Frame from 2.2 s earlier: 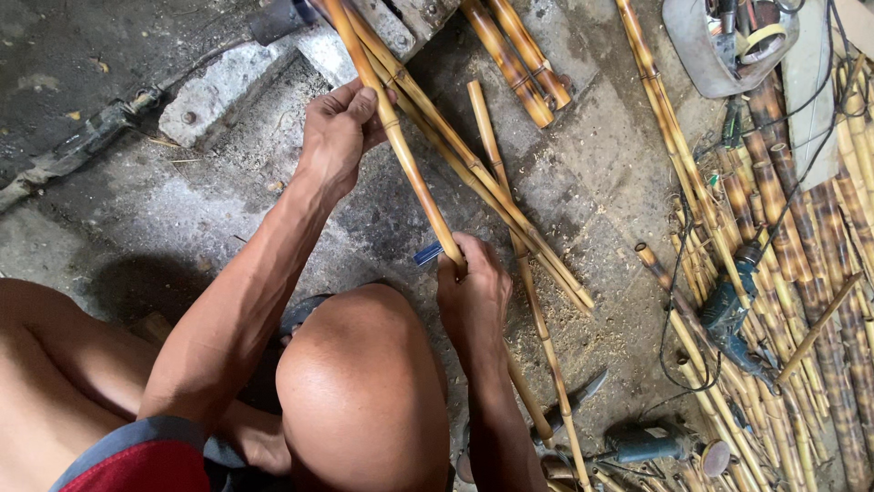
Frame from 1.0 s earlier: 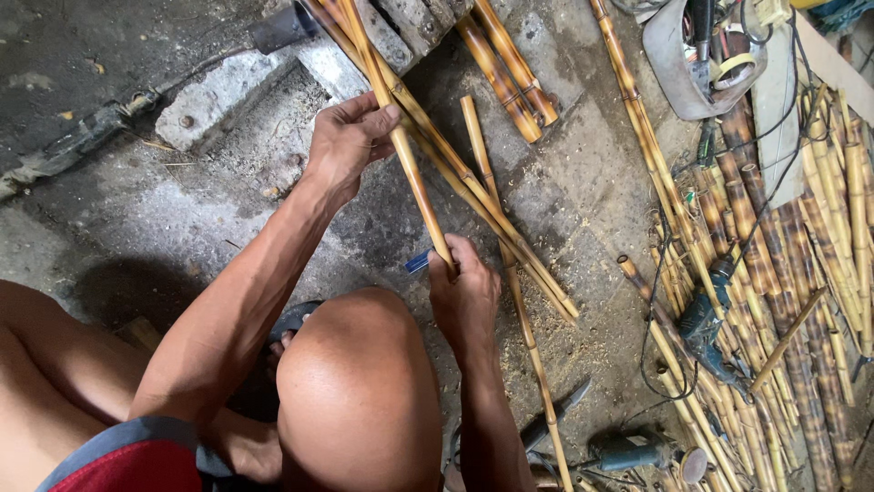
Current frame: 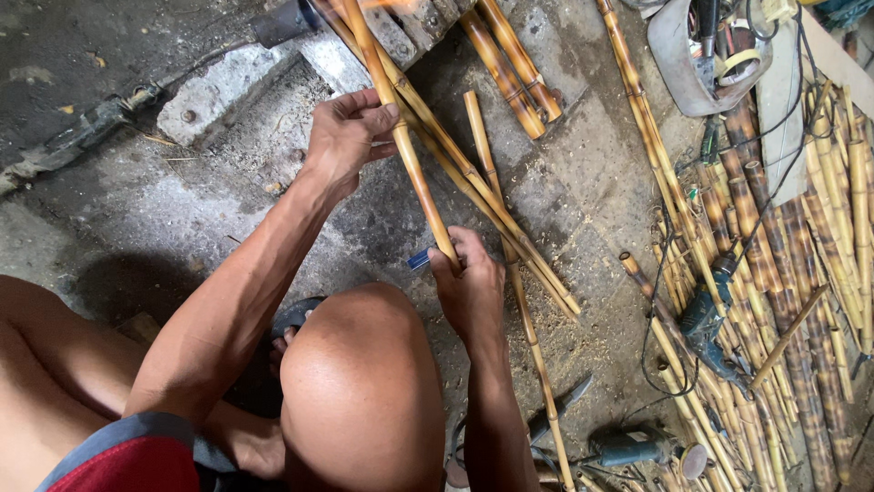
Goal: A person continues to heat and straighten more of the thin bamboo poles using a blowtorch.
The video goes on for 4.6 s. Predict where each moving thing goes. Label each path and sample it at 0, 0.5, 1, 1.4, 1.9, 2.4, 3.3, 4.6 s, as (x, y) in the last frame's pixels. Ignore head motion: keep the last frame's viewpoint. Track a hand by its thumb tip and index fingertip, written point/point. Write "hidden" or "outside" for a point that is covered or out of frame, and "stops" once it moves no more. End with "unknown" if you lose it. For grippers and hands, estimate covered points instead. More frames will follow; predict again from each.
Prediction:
right hand: (433, 253)/(443, 234) (434, 252)/(440, 234) (435, 253)/(439, 239) (435, 255)/(439, 243) (434, 252)/(435, 241) (428, 255)/(431, 234) (430, 256)/(429, 239) (427, 253)/(419, 261)

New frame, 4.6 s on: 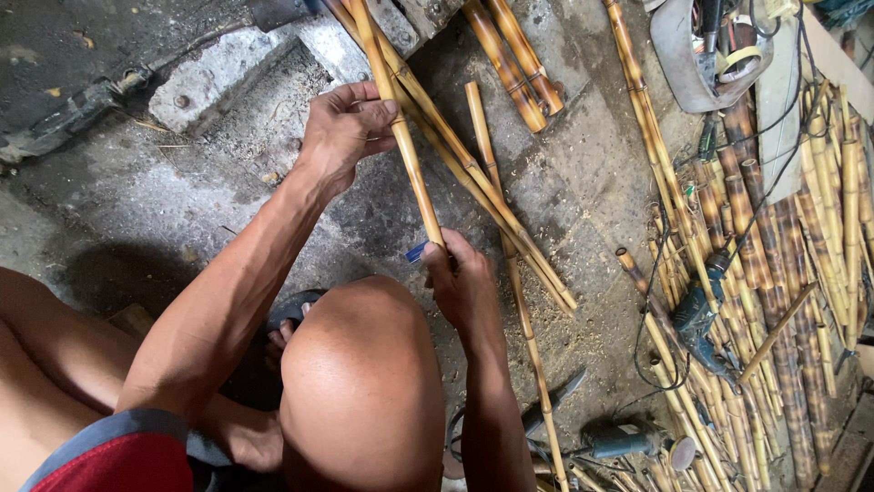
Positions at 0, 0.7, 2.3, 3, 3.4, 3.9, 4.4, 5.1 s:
thin scorched bamboo pole: (408, 154) (406, 154) (537, 147) (553, 147) (517, 142) (450, 133) (439, 126) (480, 140)
left hand: (387, 113)/(384, 93) (402, 104)/(383, 97) (169, 207)/(145, 195) (475, 143)/(458, 158) (491, 111)/(492, 125) (411, 68)/(438, 53) (410, 93)/(443, 58) (449, 148)/(476, 81)
right hand: (429, 247)/(421, 254) (432, 244)/(421, 255) (555, 202)/(556, 188) (575, 189)/(571, 170) (534, 219)/(534, 166) (454, 167)/(472, 144) (431, 223)/(462, 149) (496, 205)/(506, 149)

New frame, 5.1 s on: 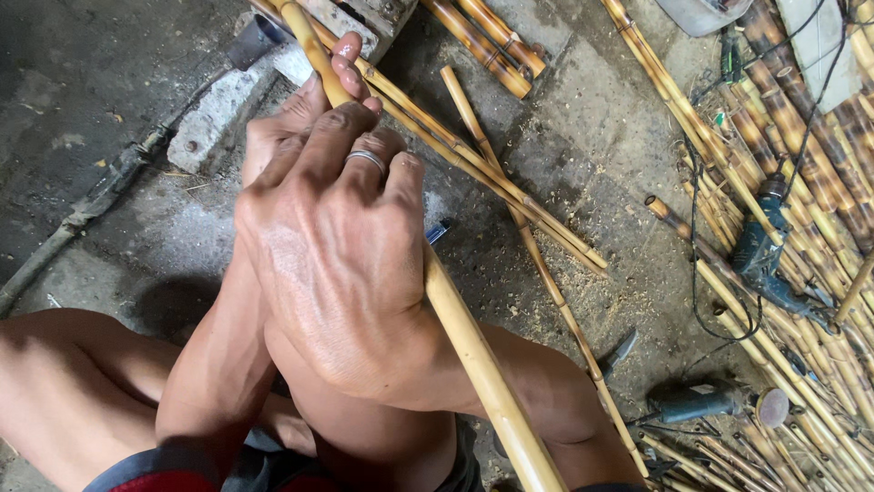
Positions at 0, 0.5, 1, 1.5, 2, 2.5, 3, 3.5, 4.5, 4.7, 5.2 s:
thin scorched bamboo pole: (339, 96) (353, 111) (360, 113) (353, 117) (423, 153) (399, 160) (396, 165) (387, 169) stops
left hand: (328, 112)/(349, 51) (331, 72)/(371, 141) (338, 64)/(353, 128) (374, 171)/(388, 139) (403, 113)/(422, 114) (387, 132)/(397, 131) (383, 137)/(393, 134) (378, 141)/(377, 135) stops
right hand: (328, 139)/(348, 95) (333, 120)/(357, 138) (357, 159)/(371, 148) (329, 143)/(355, 156) (476, 230)/(469, 195) (455, 265)/(463, 238) (446, 266)/(452, 248) (435, 265)/(431, 263) (430, 267)/(433, 258) (429, 269)/(435, 257) (422, 277)/(432, 253)

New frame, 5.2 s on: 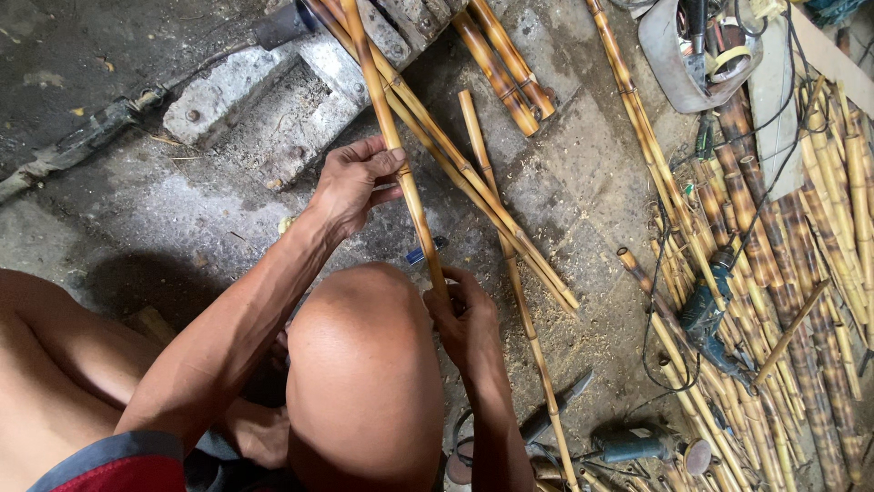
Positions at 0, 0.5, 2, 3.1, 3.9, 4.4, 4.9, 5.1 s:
right hand: (426, 295)/(436, 271) (430, 290)/(432, 274) (421, 296)/(430, 271) (425, 289)/(427, 272) (423, 291)/(425, 274) (423, 288)/(416, 275) stops

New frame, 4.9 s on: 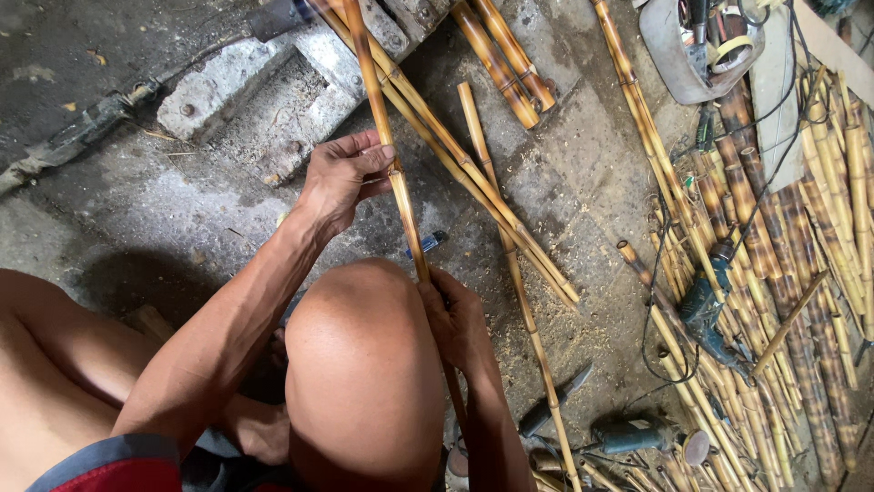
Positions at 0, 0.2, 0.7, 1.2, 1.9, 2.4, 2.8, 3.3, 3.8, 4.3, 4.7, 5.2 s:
thin scorched bamboo pole: (396, 175) (397, 176) (390, 175) (393, 176) (403, 170) (535, 174) (570, 148) (568, 159) (558, 165) (558, 156) (522, 124) (416, 160)
left hand: (397, 149)/(386, 140) (398, 150)/(388, 141) (396, 150)/(380, 145) (399, 150)/(383, 145) (399, 145)/(400, 145) (498, 161)/(484, 141) (462, 194)/(449, 178) (391, 215)/(382, 202) (424, 195)/(418, 182) (470, 103)/(464, 92) (491, 99)/(512, 128) (396, 60)/(424, 68)
right hand: (422, 285)/(417, 268) (418, 285)/(419, 265) (422, 283)/(409, 272) (422, 285)/(407, 273) (436, 286)/(444, 259) (543, 204)/(546, 190) (586, 180)/(587, 168) (582, 189)/(579, 174) (571, 191)/(570, 179) (579, 190)/(576, 179) (504, 158)/(531, 111) (412, 252)/(382, 225)

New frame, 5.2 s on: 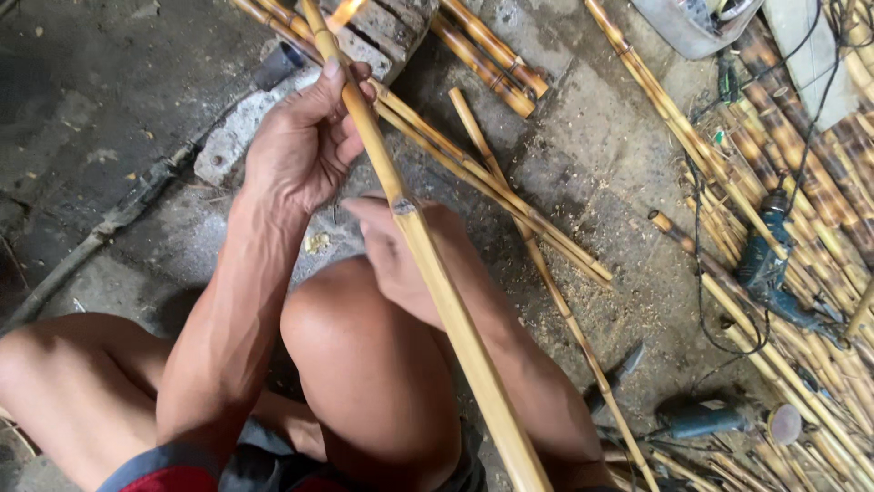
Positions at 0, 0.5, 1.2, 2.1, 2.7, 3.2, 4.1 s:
thin scorched bamboo pole: (378, 153) (375, 156) (344, 154) (352, 140) (344, 134) (373, 153) (461, 146)
left hand: (338, 70)/(369, 72) (330, 51)/(362, 64) (305, 73)/(318, 58) (312, 61)/(332, 58) (314, 71)/(336, 55) (338, 81)/(346, 75) (352, 184)/(349, 169)
right hand: (373, 228)/(344, 209) (423, 218)/(368, 196) (391, 226)/(352, 167) (399, 211)/(328, 175) (386, 198)/(345, 190) (418, 227)/(358, 194) (502, 190)/(504, 185)

